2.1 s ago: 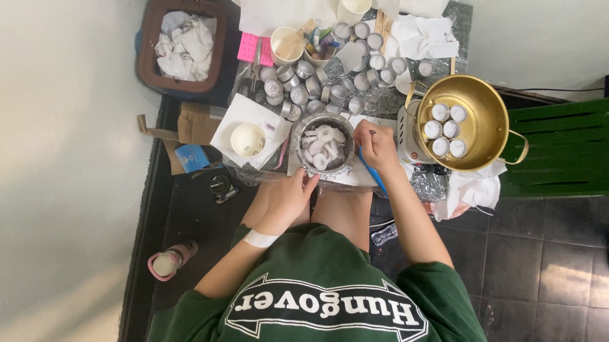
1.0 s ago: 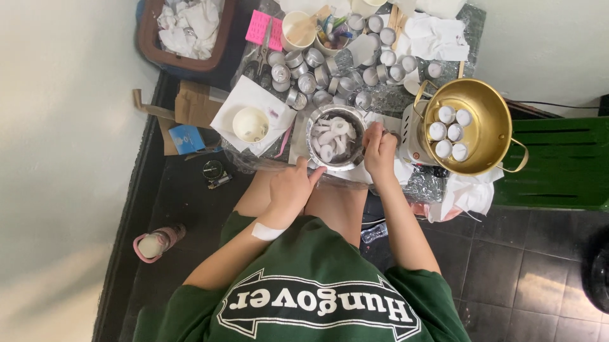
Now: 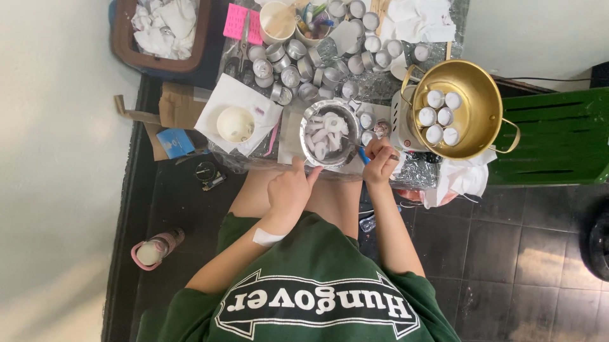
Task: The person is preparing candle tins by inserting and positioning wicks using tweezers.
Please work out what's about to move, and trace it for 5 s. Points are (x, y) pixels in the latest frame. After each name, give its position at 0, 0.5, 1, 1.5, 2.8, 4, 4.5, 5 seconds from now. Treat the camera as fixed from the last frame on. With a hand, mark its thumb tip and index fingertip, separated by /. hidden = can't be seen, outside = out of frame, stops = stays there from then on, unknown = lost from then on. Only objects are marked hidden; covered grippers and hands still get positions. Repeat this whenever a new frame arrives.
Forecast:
thin metal tweezers: (391, 157) (375, 166) (368, 139) (356, 138) (371, 135) (352, 131) (349, 131) (356, 130)
left hand: (320, 168)/(297, 170) (321, 168)/(295, 165) (319, 166)/(295, 169) (328, 154)/(327, 129) (327, 146)/(323, 142) (326, 152)/(328, 145) (325, 150)/(324, 146) (327, 148)/(333, 137)
right hand: (390, 146)/(376, 156) (374, 155)/(361, 165) (383, 130)/(376, 133) (382, 129)/(367, 136) (408, 126)/(391, 135) (363, 131)/(364, 121) (361, 125)/(356, 125) (369, 128)/(367, 120)

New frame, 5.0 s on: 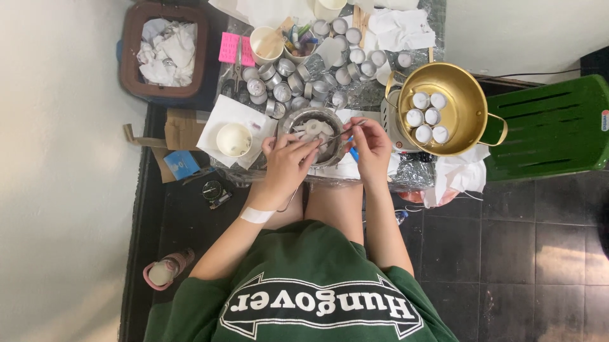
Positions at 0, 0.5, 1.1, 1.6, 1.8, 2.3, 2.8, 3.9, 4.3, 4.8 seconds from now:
small steel melting pot with wax pieces: (314, 136) (314, 136) (315, 138) (323, 144) (329, 146) (327, 146) (329, 146) (329, 147) (322, 142) (323, 141)
thin metal tweezers: (343, 132) (345, 138) (382, 131) (352, 143) (349, 147) (350, 155) (348, 160) (337, 162) (345, 153) (344, 133)
left hand: (317, 152)/(321, 141) (328, 152)/(327, 146) (306, 180)/(294, 168) (313, 184)/(308, 182) (316, 184)/(309, 184) (316, 183)/(309, 185) (319, 183)/(312, 185) (318, 183)/(313, 183) (313, 180)/(309, 184) (314, 179)/(309, 179)
right hand: (355, 129)/(352, 123) (359, 133)/(356, 129) (396, 133)/(392, 125) (357, 149)/(355, 145) (358, 152)/(356, 149) (356, 154)/(353, 151) (356, 161)/(350, 155) (338, 167)/(339, 167) (348, 157)/(342, 151) (353, 139)/(351, 138)

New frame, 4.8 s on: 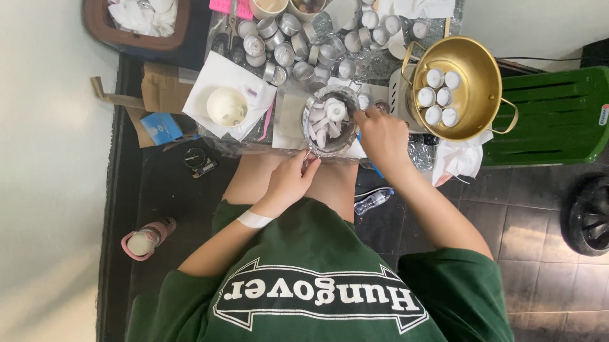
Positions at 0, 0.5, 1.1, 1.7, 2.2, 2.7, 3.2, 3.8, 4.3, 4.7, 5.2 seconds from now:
small steel melting pot with wax pieces: (330, 121) (335, 123) (334, 125) (323, 116) (322, 112) (322, 112) (322, 112) (327, 121) (332, 122) stops
thin metal tweezers: (355, 113) (355, 122) (343, 142) (348, 139) (343, 109) (337, 120) (362, 115) (353, 133) (353, 138) (352, 139) (347, 138)
left hand: (319, 162)/(312, 162) (321, 164)/(316, 167) (322, 165)/(318, 172) (318, 159)/(315, 170) (306, 137)/(287, 123) (313, 123)/(325, 107) (305, 149)/(296, 147) (327, 157)/(328, 169) (331, 159)/(331, 171) stops
right hand: (364, 122)/(362, 120) (368, 134)/(364, 129) (347, 146)/(348, 146) (351, 142)/(352, 135) (341, 112)/(342, 114) (337, 127)/(339, 126) (368, 118)/(369, 111) (362, 150)/(354, 134) (355, 139)/(355, 139) (355, 142)/(355, 142) (351, 141)/(351, 144)

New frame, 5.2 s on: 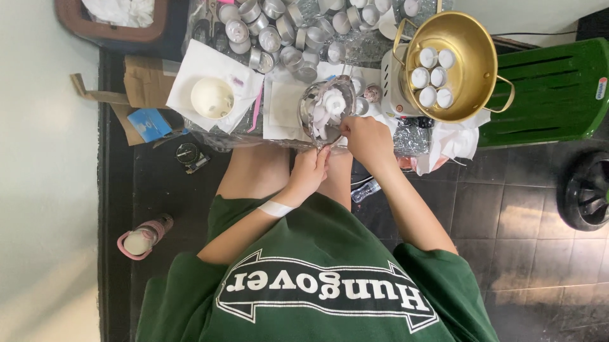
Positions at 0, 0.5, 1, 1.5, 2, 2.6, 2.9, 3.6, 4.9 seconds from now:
thin metal tweezers: (342, 127) (340, 127) (340, 128) (350, 116) (348, 125) (342, 129) (339, 129) (337, 130) (334, 128)
right hand: (347, 130)/(346, 133) (342, 131)/(342, 131) (343, 130)/(343, 133) (351, 122)/(353, 115) (361, 134)/(352, 131) (354, 137)/(352, 135) (350, 138)/(349, 135) (348, 140)/(338, 131) (346, 137)/(346, 137)

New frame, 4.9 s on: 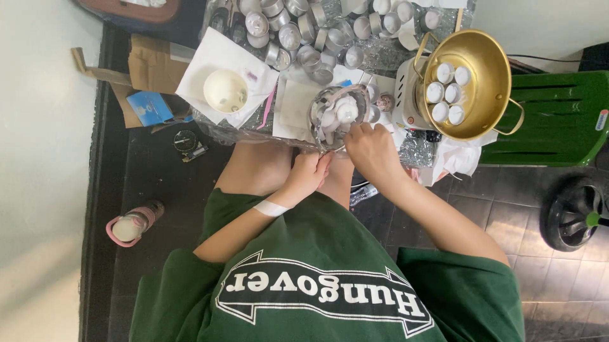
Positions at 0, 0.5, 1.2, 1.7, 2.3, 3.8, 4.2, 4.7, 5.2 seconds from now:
right hand: (358, 146)/(357, 145) (362, 141)/(353, 137) (366, 142)/(357, 138) (354, 148)/(354, 146) (370, 139)/(361, 134) (359, 148)/(352, 143) (350, 144)/(342, 142) (362, 150)/(355, 146) (355, 152)/(347, 144)

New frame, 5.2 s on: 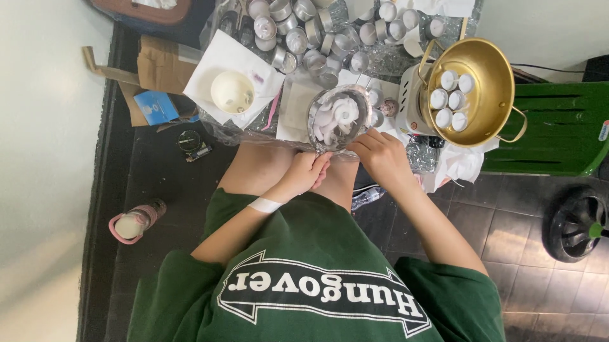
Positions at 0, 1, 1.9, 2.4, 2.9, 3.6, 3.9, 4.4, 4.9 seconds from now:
small steel melting pot with wax pieces: (339, 118) (333, 113) (336, 118) (336, 116) (333, 113) (334, 113) (329, 110) (330, 109) (335, 112)
thin metal tweezers: (346, 145) (340, 136) (343, 148) (338, 145) (334, 134) (356, 123) (356, 120) (372, 109) (374, 142)
left hand: (330, 155)/(324, 171) (328, 151)/(323, 169) (329, 154)/(324, 171) (328, 153)/(322, 169) (327, 151)/(321, 169) (327, 149)/(322, 167) (325, 146)/(319, 166) (323, 146)/(321, 156) (312, 133)/(305, 125)
right hand: (358, 154)/(351, 146) (346, 142)/(343, 140) (355, 157)/(348, 150) (351, 150)/(343, 147) (343, 143)/(338, 139) (358, 129)/(357, 120) (354, 125)/(356, 125) (372, 114)/(373, 114) (371, 142)/(371, 136)

